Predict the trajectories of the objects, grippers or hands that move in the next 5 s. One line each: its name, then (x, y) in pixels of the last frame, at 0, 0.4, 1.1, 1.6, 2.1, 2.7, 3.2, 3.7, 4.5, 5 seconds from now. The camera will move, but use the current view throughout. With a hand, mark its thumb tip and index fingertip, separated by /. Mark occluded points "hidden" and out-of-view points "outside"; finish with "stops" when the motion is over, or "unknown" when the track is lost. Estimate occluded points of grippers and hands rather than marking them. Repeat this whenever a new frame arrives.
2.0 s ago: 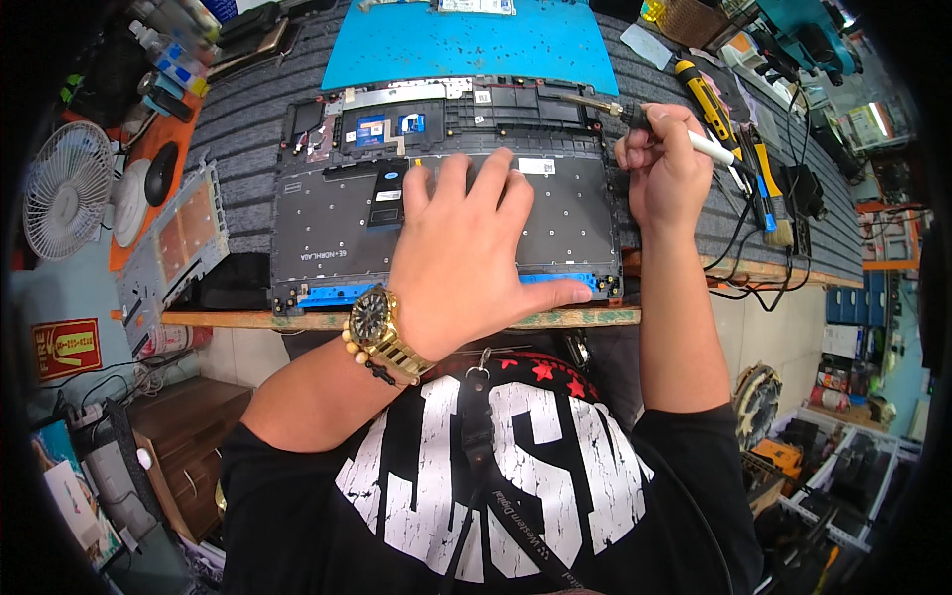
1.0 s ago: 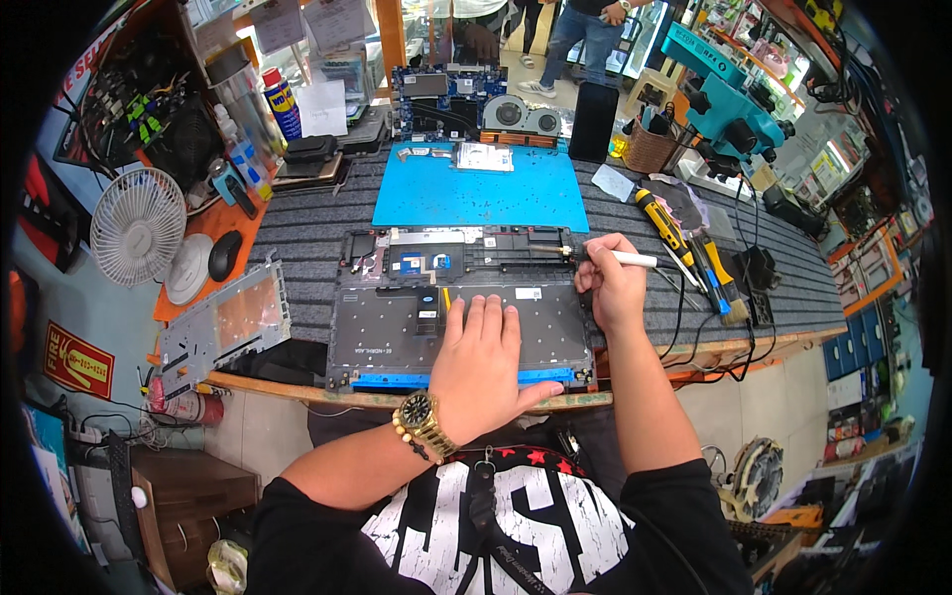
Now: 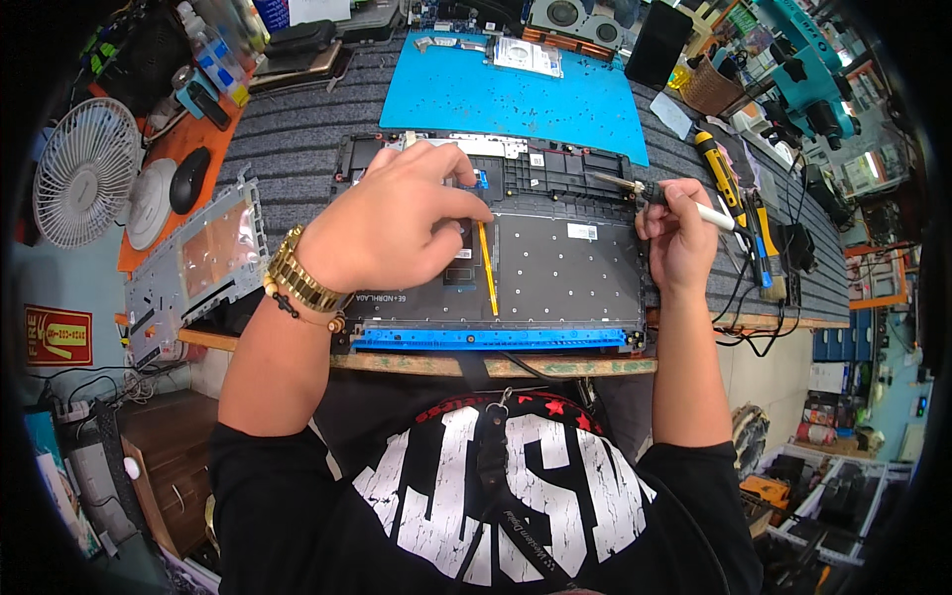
white-handled soldering iron: (660, 196) (656, 197) (662, 201) (661, 200) (662, 200) (662, 201) (661, 199) (662, 200) (780, 119) (617, 116)
left hand: (443, 231)/(481, 222) (447, 246)/(481, 223) (424, 230)/(459, 199) (403, 241)/(426, 219) (416, 249)/(441, 212) (422, 245)/(452, 216) (428, 244)/(461, 224) stops
right hand: (675, 187)/(668, 189) (675, 192)/(666, 191) (680, 193)/(668, 191) (681, 193)/(669, 189) (681, 192)/(670, 189) (682, 193)/(670, 189) (681, 193)/(669, 189) (683, 194)/(670, 189) (805, 125)/(786, 117) (621, 106)/(619, 109)

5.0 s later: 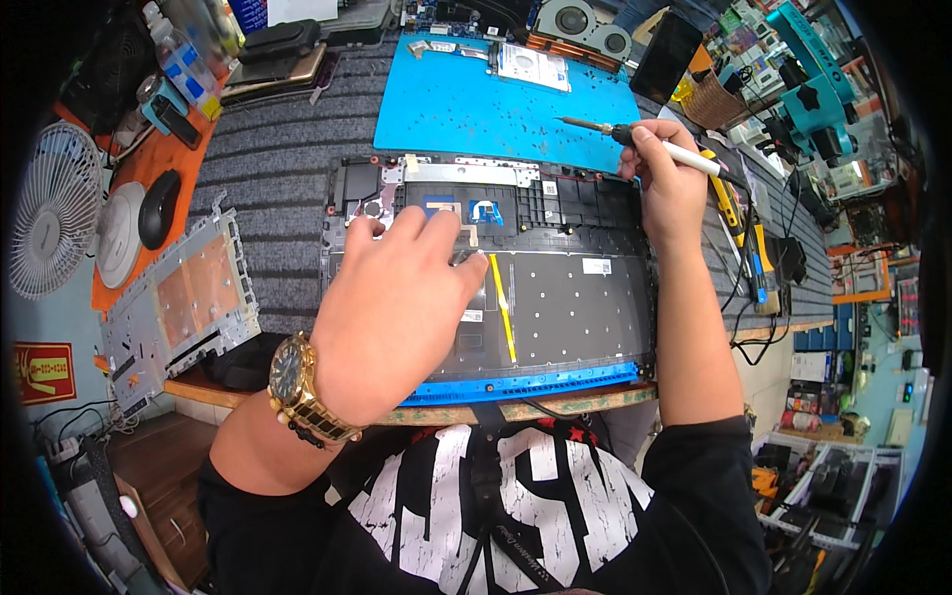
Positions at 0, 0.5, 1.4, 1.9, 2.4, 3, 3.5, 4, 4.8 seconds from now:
white-handled soldering iron: (635, 140) (621, 144) (599, 141) (594, 140) (598, 140) (614, 245) (585, 253) stops
right hand: (641, 130)/(636, 131) (624, 137)/(623, 138) (603, 143)/(597, 130) (599, 143)/(595, 131) (602, 141)/(597, 131) (621, 248)/(613, 230) (591, 257)/(584, 238) stops

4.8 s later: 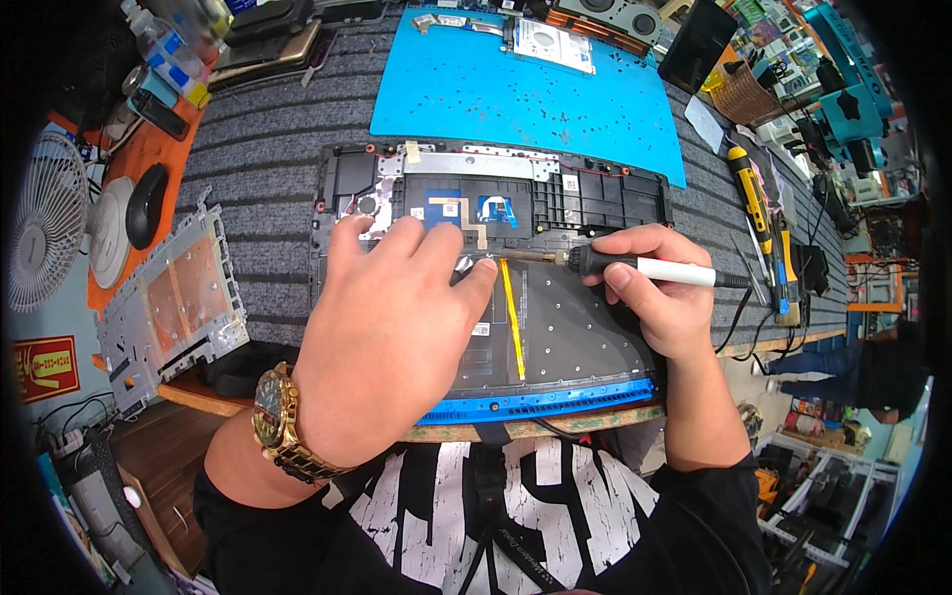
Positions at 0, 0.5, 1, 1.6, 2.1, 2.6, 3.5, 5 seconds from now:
white-handled soldering iron: (601, 263) (602, 262) (600, 262) (683, 225) (691, 209) (693, 206) (688, 206) (772, 251)
right hand: (608, 271)/(602, 249) (611, 267)/(603, 246) (608, 269)/(600, 247) (696, 236)/(686, 208) (716, 223)/(702, 195) (717, 220)/(704, 195) (711, 219)/(697, 193) (791, 269)/(780, 238)

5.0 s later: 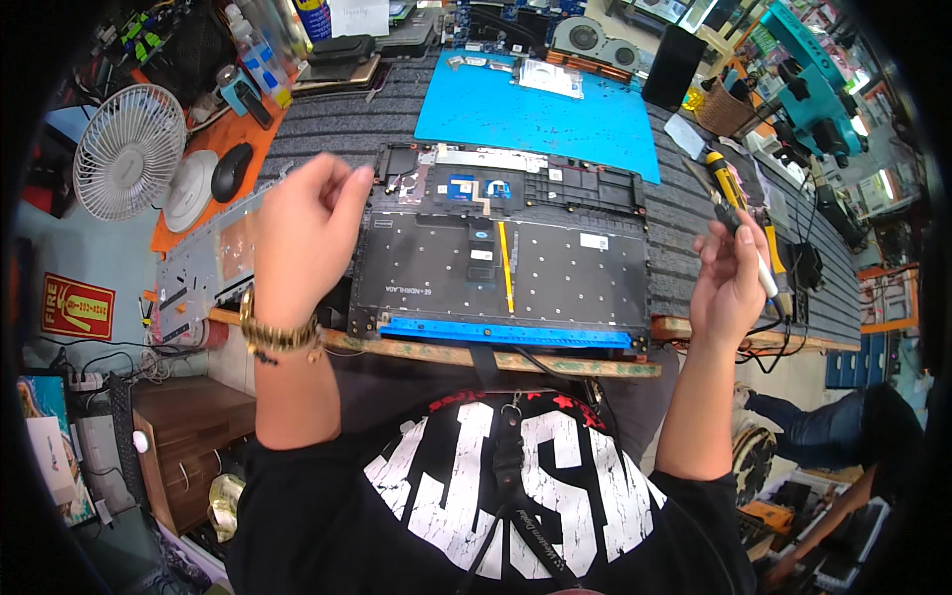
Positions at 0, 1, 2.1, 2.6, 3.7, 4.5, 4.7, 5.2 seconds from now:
black laptop keyboard top case: (504, 239) (503, 235) (465, 143) (505, 225) (546, 276) stops
white-handled soldering iron: (730, 222) (706, 289) (799, 310) (789, 305) (760, 274) stops
left hand: (367, 175)/(348, 195) (361, 305)/(364, 305) outside (660, 148)/(639, 119) (583, 246)/(591, 241) (548, 281)/(593, 273) (561, 275)/(597, 269) (598, 261)/(595, 252)
right hand: (749, 233)/(739, 211) (727, 301)/(715, 278) (813, 325)/(806, 298) (800, 321)/(792, 296) (774, 288)/(766, 267) stops

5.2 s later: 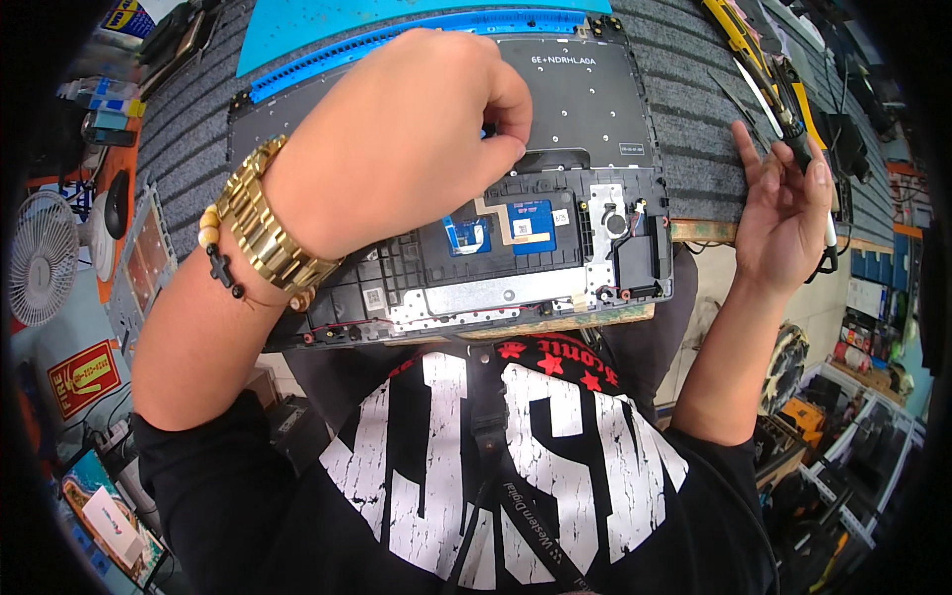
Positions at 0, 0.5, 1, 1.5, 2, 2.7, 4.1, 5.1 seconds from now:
white-handled soldering iron: (800, 147) (800, 150) (801, 151) (801, 150) (799, 148) (795, 150) (717, 182) (761, 170)
left hand: (505, 143)/(498, 130) (526, 147)/(510, 127) (520, 146)/(494, 130) (532, 150)/(503, 117) (539, 161)/(506, 129) (532, 165)/(581, 169) (532, 184)/(592, 178) (538, 193)/(594, 181)
right hand: (824, 174)/(802, 132) (823, 173)/(806, 133) (824, 175)/(804, 134) (823, 175)/(803, 133) (822, 174)/(803, 133) (816, 175)/(801, 136) (722, 171)/(722, 166) (767, 166)/(760, 155)

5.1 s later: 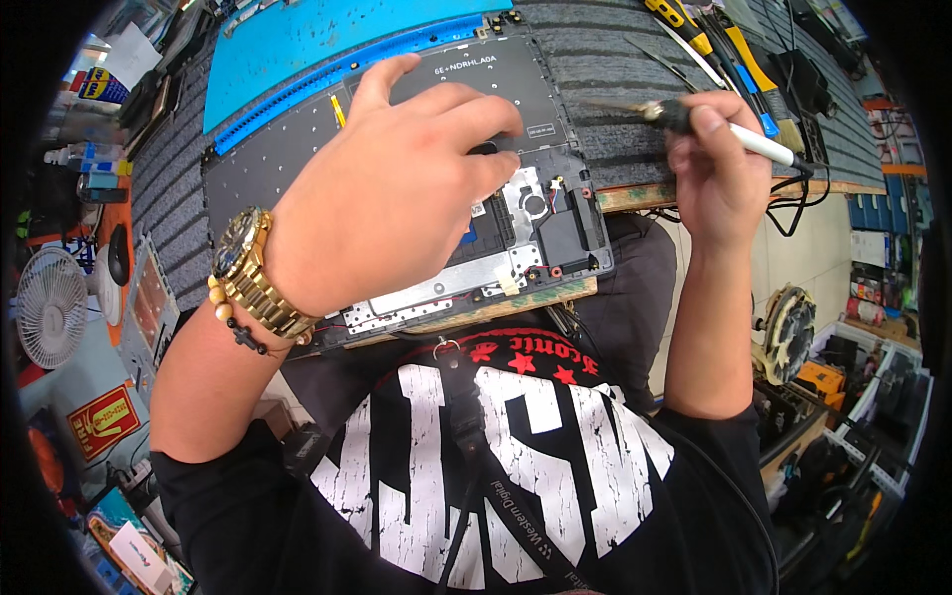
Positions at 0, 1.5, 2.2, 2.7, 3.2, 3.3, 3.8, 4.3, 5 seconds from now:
black laptop keyboard top case: (402, 181) (402, 181) (402, 181) (402, 181) (380, 176) (374, 178) (342, 209) (274, 235) (196, 247)
white-handled soldering iron: (686, 119) (710, 95) (711, 98) (714, 101) (718, 97) (721, 95) (783, 173) (759, 272) (622, 310)
left hand: (453, 190)/(504, 168) (470, 251)/(459, 175) (485, 291)/(462, 179) (350, 232)/(298, 179) (229, 268)/(222, 269) (225, 270)/(221, 265) (197, 282)/(223, 263) (172, 365)/(190, 339) (152, 394)/(158, 363)
right hand: (690, 112)/(682, 105) (734, 96)/(721, 86) (733, 96)/(719, 87) (737, 99)/(725, 93) (746, 100)/(733, 92) (748, 99)/(733, 91) (816, 194)/(797, 161) (802, 274)/(781, 254) (659, 312)/(645, 310)

